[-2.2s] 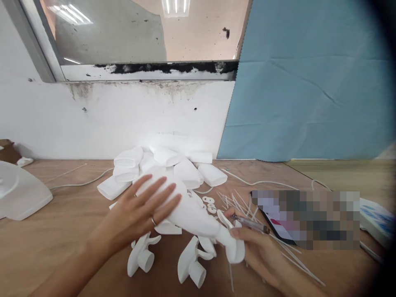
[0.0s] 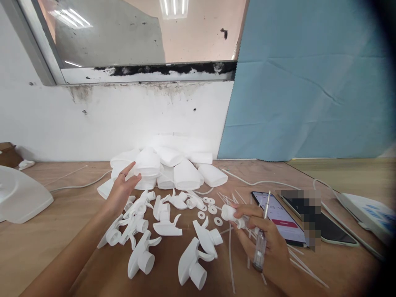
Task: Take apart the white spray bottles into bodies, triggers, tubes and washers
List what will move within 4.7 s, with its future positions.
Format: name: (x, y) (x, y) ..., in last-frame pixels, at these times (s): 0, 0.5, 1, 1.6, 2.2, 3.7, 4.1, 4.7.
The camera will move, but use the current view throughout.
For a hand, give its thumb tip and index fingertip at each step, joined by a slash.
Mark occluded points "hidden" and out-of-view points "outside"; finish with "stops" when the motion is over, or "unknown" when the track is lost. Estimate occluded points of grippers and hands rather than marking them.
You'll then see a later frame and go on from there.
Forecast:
white bottle body: (124, 167) (93, 182) stops
white spray trigger head: (238, 219) (237, 220) (238, 230) (194, 254) (198, 273) (167, 217) (173, 220) (181, 232)
clear-handled screwdriver: (261, 243) (259, 243) (264, 251) (240, 253) (227, 254) hidden (279, 260) (237, 261)
thin white dip tube: hidden hidden (209, 193) (222, 196) (237, 220) hidden hidden hidden
left hand: (141, 174)/(137, 163) (144, 181)/(144, 168) (198, 238)/(199, 234) (199, 273)/(198, 237) (204, 294)/(205, 289) (170, 224)/(169, 205) (184, 224)/(184, 213) (183, 228)/(185, 227)
right hand: (238, 226)/(246, 229) (238, 226)/(243, 230) (229, 232)/(246, 231) (224, 267)/(213, 263) (216, 274)/(210, 259) unknown

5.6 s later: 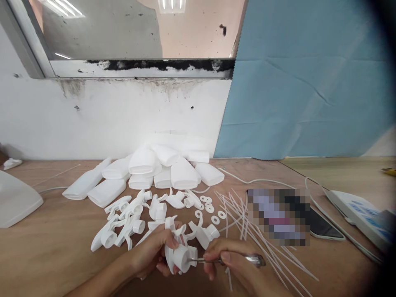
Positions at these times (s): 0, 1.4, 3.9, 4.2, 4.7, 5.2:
white spray trigger head: (176, 250) (172, 214) hidden hidden hidden (173, 205)
white bottle body: (16, 200) (16, 200) (153, 208) (162, 217) (154, 223) (105, 163)
white spray trigger head: hidden hidden (228, 253) (237, 273) (239, 231) (241, 212)
clear-handled screwdriver: (235, 260) (247, 238) (246, 239) (241, 237) (263, 261) (261, 228)
thin white dip tube: hidden hidden hidden hidden (220, 225) (217, 192)
left hand: (175, 246)/(181, 244) (171, 209)/(183, 214) (170, 217)/(195, 211) (178, 230)/(204, 224) (139, 206)/(142, 190) (95, 163)/(94, 166)
right hand: (222, 252)/(207, 261) (227, 224)/(216, 204) (238, 236)/(215, 231) (221, 243)/(223, 242) (236, 242)/(239, 241) (234, 213)/(246, 218)

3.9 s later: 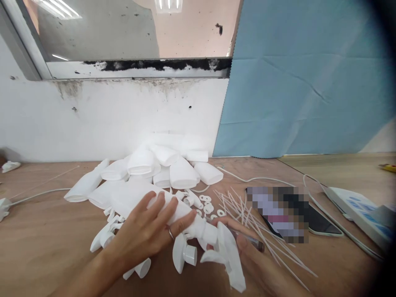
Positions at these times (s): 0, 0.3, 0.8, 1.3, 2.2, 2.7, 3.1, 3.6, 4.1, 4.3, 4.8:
white bottle body: (152, 208) (160, 217) (152, 224) (103, 164) (118, 167) stops
white spray trigger head: (226, 252) (236, 271) (238, 230) (239, 210) (205, 231) (177, 278) (175, 233) (177, 233) (177, 235) stops
clear-handled screwdriver: (244, 237) (239, 235) (262, 259) (259, 226) (251, 241) (276, 242) (266, 207) (233, 257) (228, 267) (226, 268) (230, 270)
thin white dip tube: hidden hidden (219, 224) (216, 191) (289, 224) (252, 205) (251, 201) hidden hidden hidden hidden
left hand: (168, 217)/(193, 210) (177, 230)/(203, 224) (138, 207)/(141, 190) (93, 165)/(92, 167) (178, 222)/(176, 192) (180, 276)/(186, 262) (188, 241)/(190, 223) (186, 237)/(188, 221) (183, 239)/(183, 225) (184, 240)/(184, 225) (185, 242)/(186, 226)
right hand: (236, 235)/(213, 230) (219, 242)/(221, 241) (234, 241)/(237, 239) (233, 212)/(245, 216) (222, 236)/(224, 232) (255, 223)/(247, 230) (254, 201)/(247, 190) (215, 255)/(209, 248) (222, 259)/(207, 246) (219, 259)/(207, 250) (220, 260)/(205, 251)

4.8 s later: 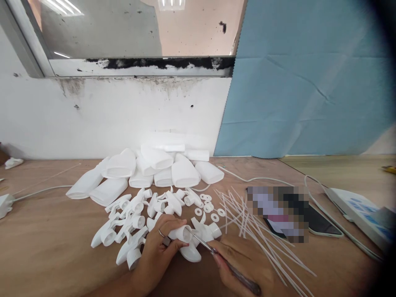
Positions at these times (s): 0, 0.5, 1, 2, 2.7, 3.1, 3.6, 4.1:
white spray trigger head: (179, 235) (187, 244) (183, 233) (182, 232) (185, 240) (182, 243) (183, 240) (179, 244)
clear-handled screwdriver: (230, 267) (246, 266) (230, 252) (216, 255) (267, 218) (291, 195) (278, 196) hidden
left hand: (186, 239)/(187, 224) (191, 251)/(195, 234) (185, 240)/(187, 222) (185, 239)/(187, 221) (187, 247)/(191, 229) (184, 247)/(182, 238) (186, 244)/(180, 234) (178, 253)/(176, 234)
right hand: (220, 258)/(206, 249) (232, 253)/(219, 256) (217, 244)/(206, 248) (224, 295)/(206, 262) (251, 208)/(240, 190) (279, 194)/(279, 189) (279, 194)/(272, 190) (227, 240)/(230, 249)

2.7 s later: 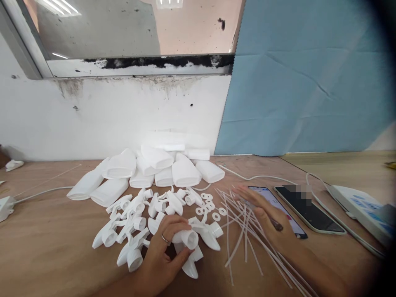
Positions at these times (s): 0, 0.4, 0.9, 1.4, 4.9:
white spray trigger head: (186, 240) (184, 244) (184, 241) (181, 245) (171, 226)
clear-handled screwdriver: (269, 217) (293, 193) (280, 194) hidden hidden
left hand: (189, 247)/(192, 229) (186, 246)/(183, 238) (188, 244)/(182, 234) (179, 253)/(178, 235) unknown
right hand: (253, 207)/(241, 188) (281, 193)/(280, 187) (281, 192)/(273, 188) (229, 239)/(232, 249) (200, 275)/outside

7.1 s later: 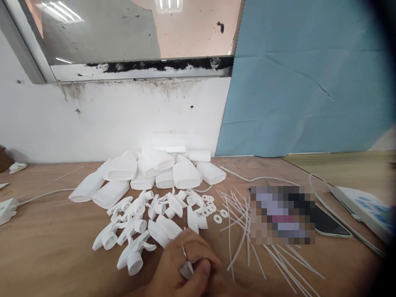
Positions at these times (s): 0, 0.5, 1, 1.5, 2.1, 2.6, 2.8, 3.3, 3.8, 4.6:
white spray trigger head: (170, 228) (175, 236) (178, 221) (218, 273) (200, 243) (196, 244) (199, 247) stops
white ring washer: (218, 219) (218, 219) (211, 217) (209, 223) (200, 232) (197, 238) (198, 239) (198, 242) stops
thin white dip tube: hidden hidden hidden hidden hidden hidden hidden hidden (240, 217) (232, 203)
left hand: (205, 259)/(219, 273) (160, 251)/(182, 245) (181, 217)/(175, 205) (205, 268)/(203, 259) (195, 244)/(195, 242) (195, 262)/(202, 243) (193, 257)/(204, 248) (196, 256)/(204, 251) (194, 258)/(201, 249) (194, 258)/(202, 241)
right hand: (198, 275)/outside (221, 218)/(214, 214) (216, 220)/(209, 219) (215, 229)/(207, 222) (214, 239)/(199, 231) (206, 249)/(196, 236) (204, 256)/(198, 246) (203, 255)/(200, 256) (231, 215)/(242, 224) (229, 204)/(223, 203)

